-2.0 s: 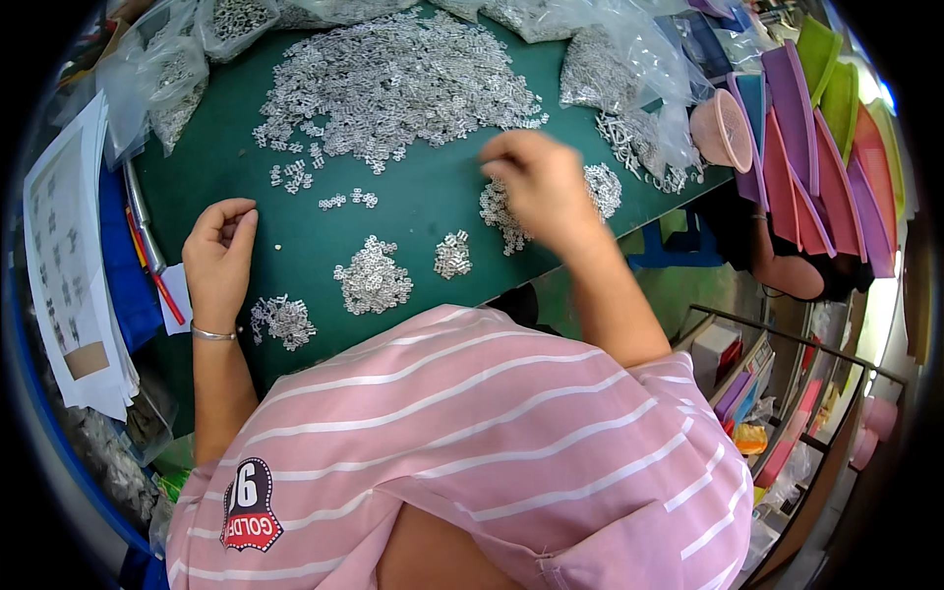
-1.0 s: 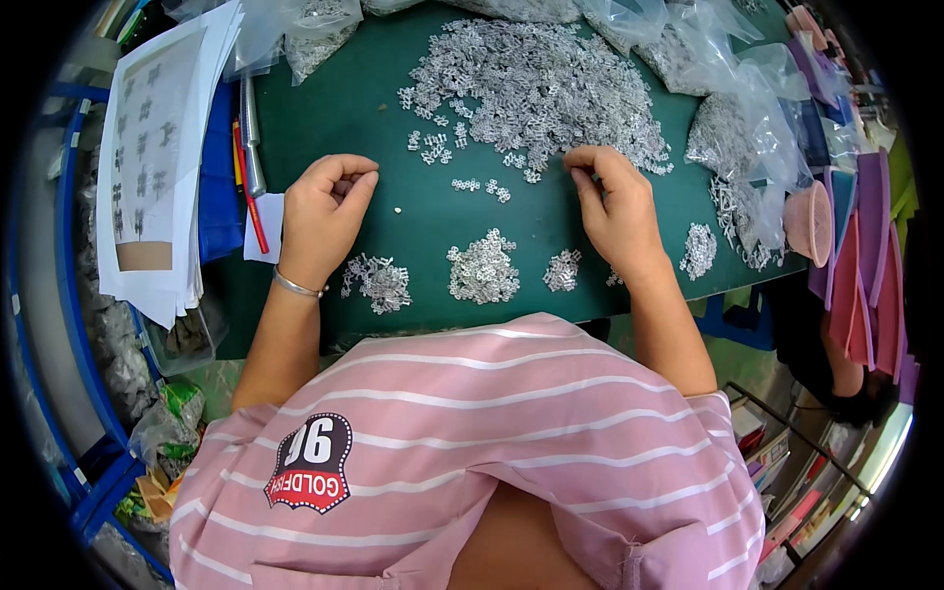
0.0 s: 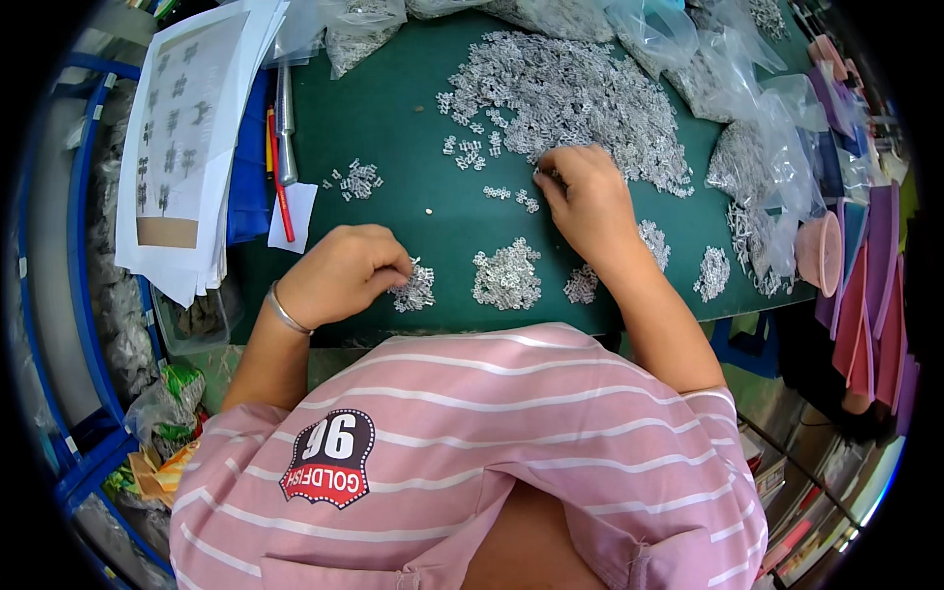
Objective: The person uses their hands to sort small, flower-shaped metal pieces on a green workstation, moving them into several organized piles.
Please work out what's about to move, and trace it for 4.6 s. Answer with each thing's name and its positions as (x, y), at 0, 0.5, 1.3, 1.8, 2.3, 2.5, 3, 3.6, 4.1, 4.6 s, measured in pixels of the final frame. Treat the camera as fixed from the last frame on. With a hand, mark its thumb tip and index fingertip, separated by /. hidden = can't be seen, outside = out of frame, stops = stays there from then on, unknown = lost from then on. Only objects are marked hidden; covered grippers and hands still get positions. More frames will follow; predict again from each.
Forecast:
left hand: (402, 279)/(404, 270) (463, 169)/(463, 156) (475, 153)/(480, 146) (399, 144)/(400, 134) (406, 141)/(407, 129) stops
right hand: (548, 176)/(548, 169) (555, 190)/(555, 179) (565, 183)/(563, 175) (657, 223)/(660, 213) (679, 231)/(675, 217) (584, 217)/(570, 203) (573, 210)/(575, 205) (570, 230)/(572, 220) (596, 223)/(594, 217) (566, 236)/(571, 230)

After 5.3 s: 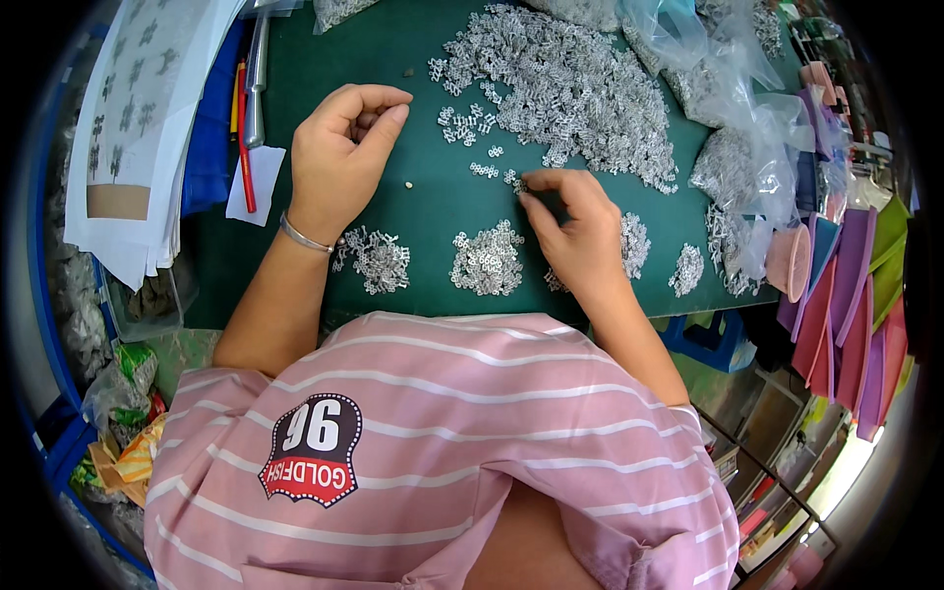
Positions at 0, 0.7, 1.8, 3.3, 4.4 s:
small flower-shaped metal piece: (521, 187) (537, 190) (519, 238) hidden hidden
right hand: (529, 203)/(534, 191) (575, 189)/(580, 180) (534, 238)/(547, 233) (506, 181)/(510, 172) (567, 164)/(559, 148)

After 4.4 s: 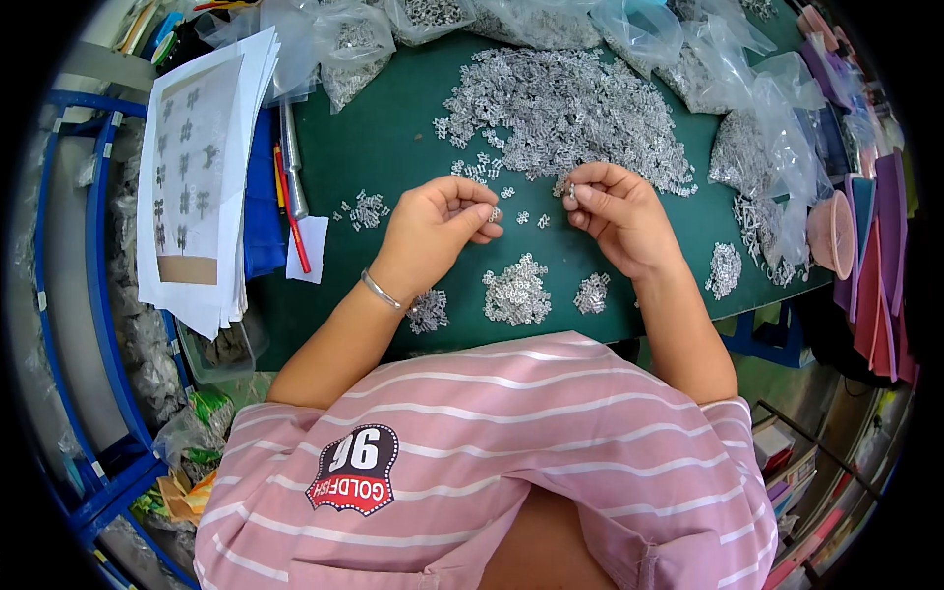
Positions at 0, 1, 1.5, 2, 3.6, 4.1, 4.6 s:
small flower-shaped metal piece: (568, 189) (576, 192) (552, 197) (517, 223) hidden hidden hidden
small flower-shaped metal piece: (522, 217) (522, 217) (522, 217) (522, 217) (522, 217) (541, 204) (523, 213)
left hand: (488, 208)/(493, 201) (467, 201)/(487, 193) (476, 198)/(499, 200) (466, 185)/(510, 193) (360, 166)/(365, 150) (350, 168)/(353, 153) (354, 170)/(357, 154)
right hand: (576, 190)/(567, 177) (585, 196)/(575, 181) (563, 201)/(549, 195) (533, 219)/(531, 206) (551, 220)/(549, 213) (547, 209)/(546, 198) (532, 195)/(527, 189)

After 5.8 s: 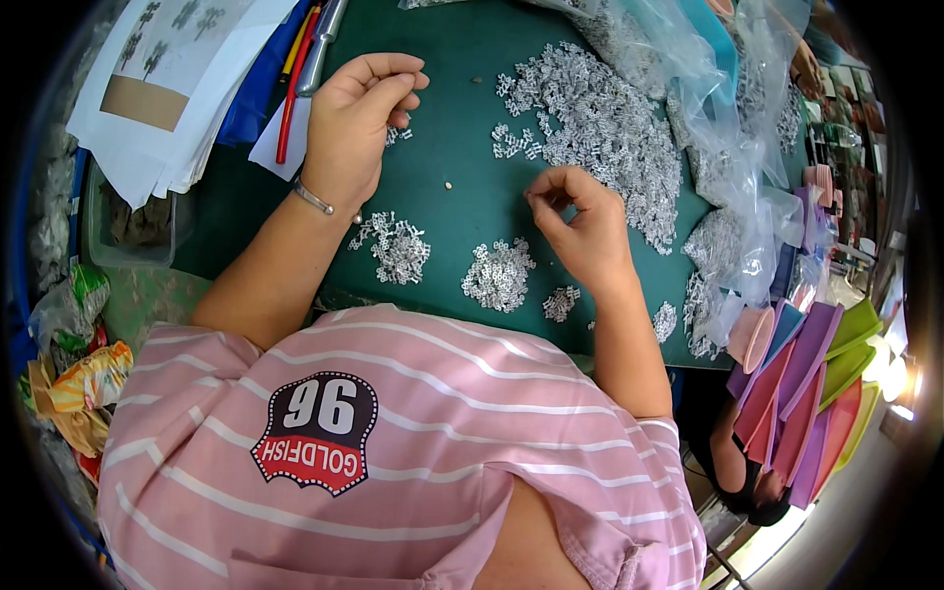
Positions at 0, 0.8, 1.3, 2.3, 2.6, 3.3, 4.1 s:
small flower-shaped metal piece: hidden hidden hidden hidden (517, 161) (551, 189) (516, 258)
right hand: (541, 197)/(541, 187) (531, 254)/(536, 242) (533, 178)/(527, 167) (551, 161)/(549, 149) (530, 169)/(534, 154) (557, 189)/(554, 180) (528, 268)/(525, 257)

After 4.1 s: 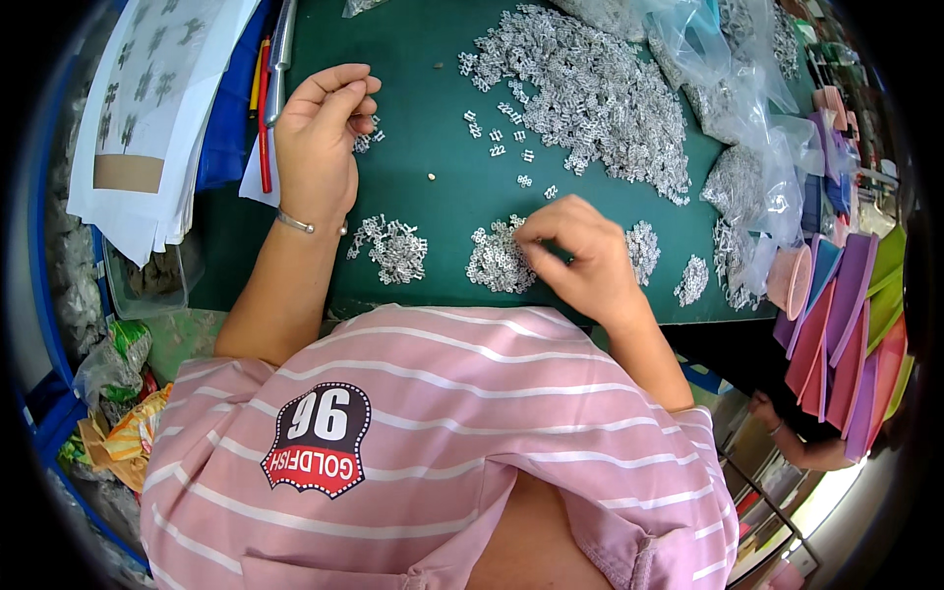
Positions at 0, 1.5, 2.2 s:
small flower-shaped metal piece: (524, 180) (545, 191) hidden
right hand: (532, 244)/(525, 234) (552, 196)/(555, 187) (574, 142)/(564, 130)

